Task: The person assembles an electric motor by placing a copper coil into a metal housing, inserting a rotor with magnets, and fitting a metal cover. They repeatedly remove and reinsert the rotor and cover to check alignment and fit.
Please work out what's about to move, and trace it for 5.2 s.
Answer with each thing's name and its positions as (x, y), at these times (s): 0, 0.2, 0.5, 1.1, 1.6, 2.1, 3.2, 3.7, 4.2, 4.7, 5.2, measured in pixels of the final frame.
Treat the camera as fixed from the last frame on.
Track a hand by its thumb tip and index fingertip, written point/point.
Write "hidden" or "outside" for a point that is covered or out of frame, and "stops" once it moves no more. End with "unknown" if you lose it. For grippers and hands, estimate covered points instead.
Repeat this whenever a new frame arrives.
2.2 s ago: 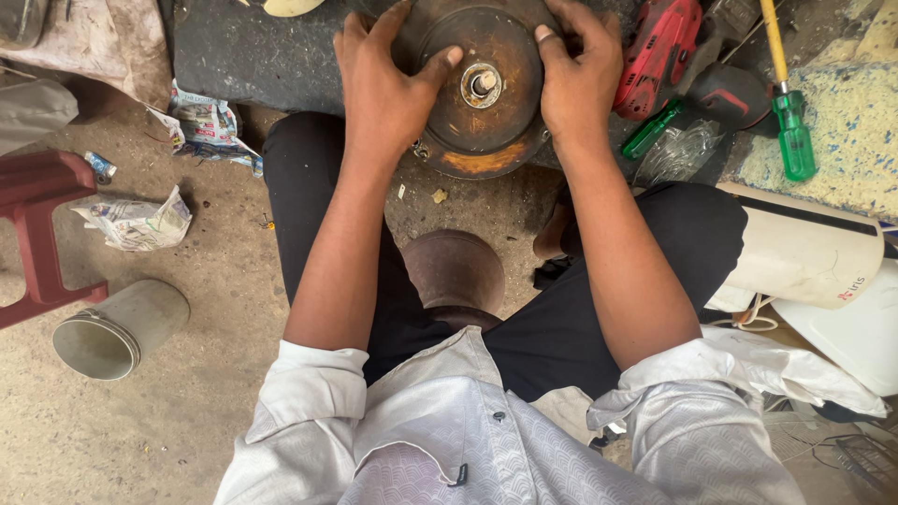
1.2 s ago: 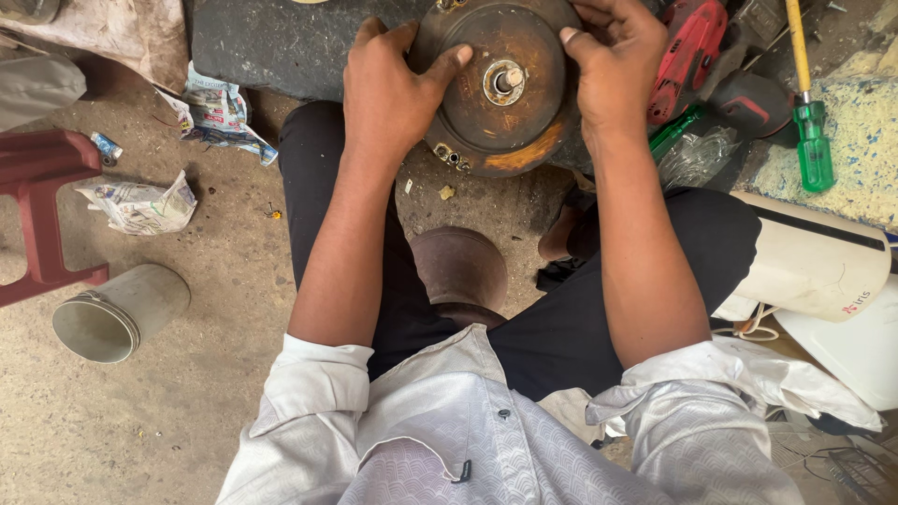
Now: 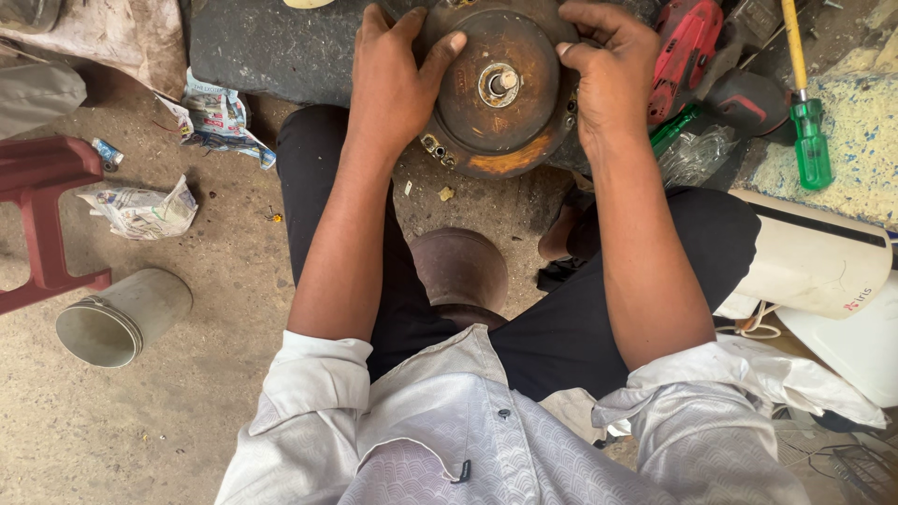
round rusty metal motor housing with shaft: (497, 84) (497, 85) (500, 85) (498, 88) (498, 88) (498, 80) (498, 78) (498, 79) (502, 71) (508, 68) (510, 81)
left hand: (462, 41)/(420, 11) (466, 42)/(422, 9) (466, 42)/(419, 15) (500, 57)/(446, 14) (497, 48)/(438, 4) (496, 39)/(446, 16) (496, 38)/(439, 21) (497, 40)/(434, 12) (494, 33)/(441, 12) (496, 30)/(439, 16) (483, 25)/(435, 22)
right hand: (560, 51)/(565, 10) (560, 54)/(563, 15) (562, 54)/(565, 12) (531, 30)/(556, 17) (521, 32)/(564, 2) (490, 91)/(487, 69) (480, 95)/(489, 68) (491, 81)/(495, 72) (500, 81)/(497, 72) (500, 72)/(503, 59) (500, 82)/(510, 63)

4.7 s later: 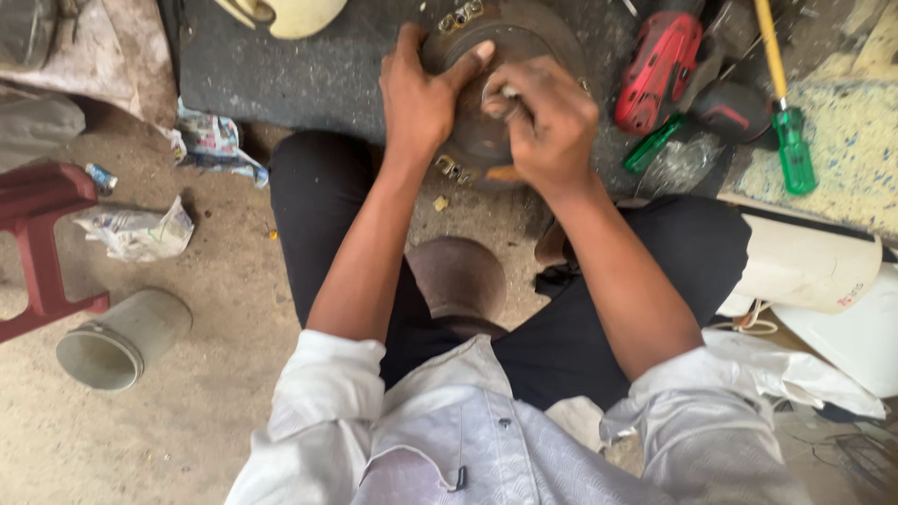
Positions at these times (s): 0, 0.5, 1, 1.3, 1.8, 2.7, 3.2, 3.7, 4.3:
left hand: (490, 57)/(435, 43) (477, 53)/(431, 50) (427, 17)/(398, 2) (484, 52)/outside (486, 54)/outside (496, 66)/(463, 7) (494, 63)/(464, 1) (496, 60)/outside (494, 71)/(448, 22)
right hand: (495, 97)/(498, 86) (495, 107)/(504, 89) (501, 94)/(506, 86) (497, 96)/(503, 88) (498, 96)/(504, 78) (511, 88)/(505, 78) (488, 108)/(514, 77) (481, 108)/(519, 70) (465, 157)/(519, 30)

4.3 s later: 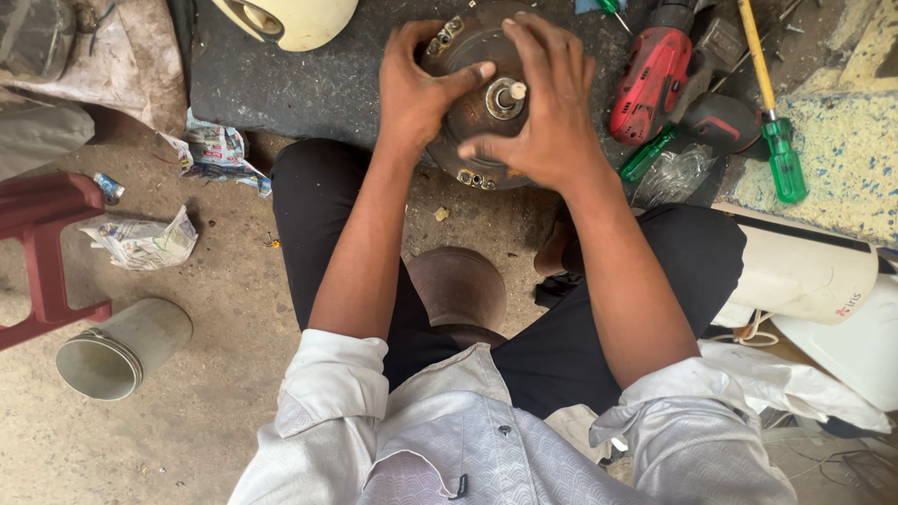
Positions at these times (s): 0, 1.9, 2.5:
left hand: (488, 73)/(443, 27) (551, 125)/(522, 86) (534, 124)/(501, 26)
right hand: (462, 157)/(511, 33) (647, 19)/(654, 5) (479, 190)/(480, 187)

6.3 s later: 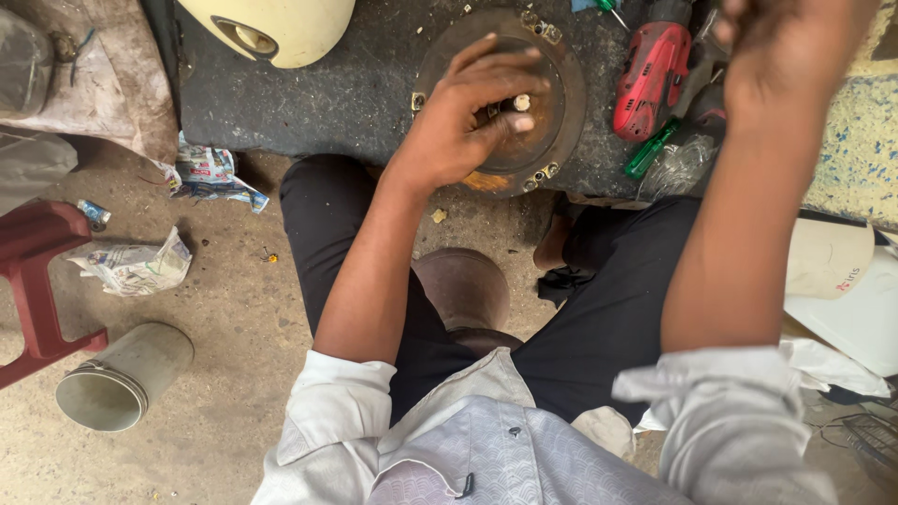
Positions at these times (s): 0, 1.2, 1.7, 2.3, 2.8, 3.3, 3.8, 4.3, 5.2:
left hand: (531, 123)/(545, 82) (417, 62)/outside (510, 96)/(519, 48) (547, 123)/(510, 59) (418, 34)/outside (516, 104)/(520, 57) (520, 105)/(531, 80) (442, 54)/outside (432, 63)/(416, 64)
right hand: outside (563, 81)/(573, 78) (561, 82)/(574, 80) (563, 82)/(574, 81) (563, 80)/(576, 79) (562, 82)/(576, 81) (562, 80)/(574, 82) (562, 81)/(576, 79) (583, 71)/(588, 77)

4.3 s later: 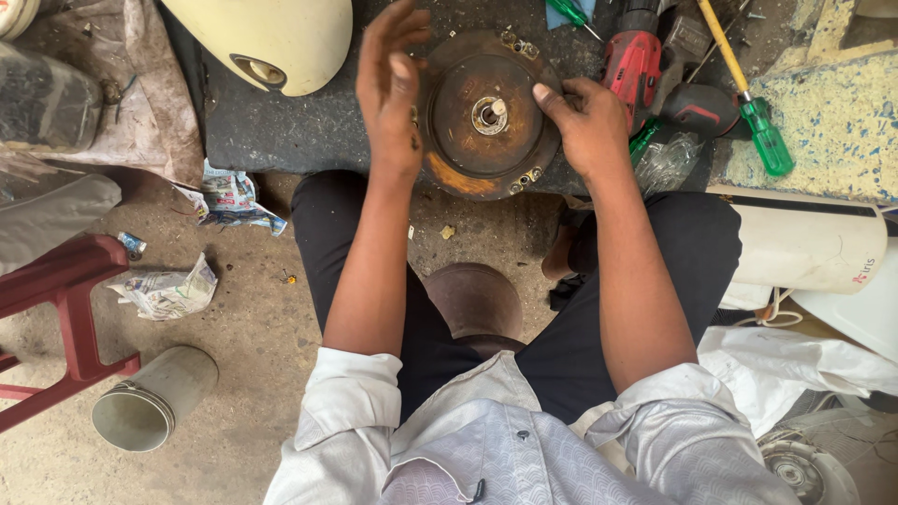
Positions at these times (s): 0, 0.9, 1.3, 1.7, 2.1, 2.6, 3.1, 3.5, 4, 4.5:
left hand: (410, 71)/(410, 5) (414, 82)/(401, 84) (425, 122)/(409, 122) (414, 118)/(406, 125) (419, 122)/(411, 125) (421, 122)/(411, 128) (420, 121)/(408, 119) (417, 118)/(406, 112) (417, 97)/(415, 91) (420, 69)/(413, 76)
right hand: (538, 90)/(555, 88) (557, 79)/(563, 84) (552, 74)/(559, 83) (550, 74)/(557, 82) stops

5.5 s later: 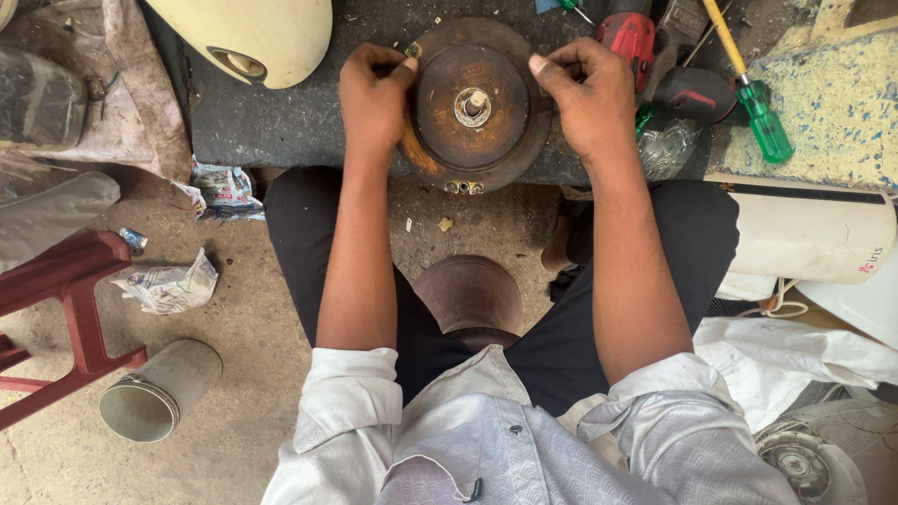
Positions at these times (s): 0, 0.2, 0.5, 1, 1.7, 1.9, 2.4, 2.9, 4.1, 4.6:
left hand: (408, 62)/(398, 58) (409, 68)/(403, 60) (403, 58)/(397, 59) (409, 59)/(405, 55) (409, 64)/(403, 55) (406, 53)/(399, 52) (330, 23)/(350, 29) (366, 85)/(368, 126) (390, 68)/(395, 47) (417, 79)/(398, 37)
right hand: (536, 61)/(545, 69) (535, 62)/(545, 69) (534, 63)/(544, 69) (535, 62)/(546, 69) (534, 61)/(545, 66) (533, 61)/(544, 68) (586, 23)/(579, 12) (489, 101)/(498, 50) (481, 89)/(478, 71) (475, 98)/(475, 87)

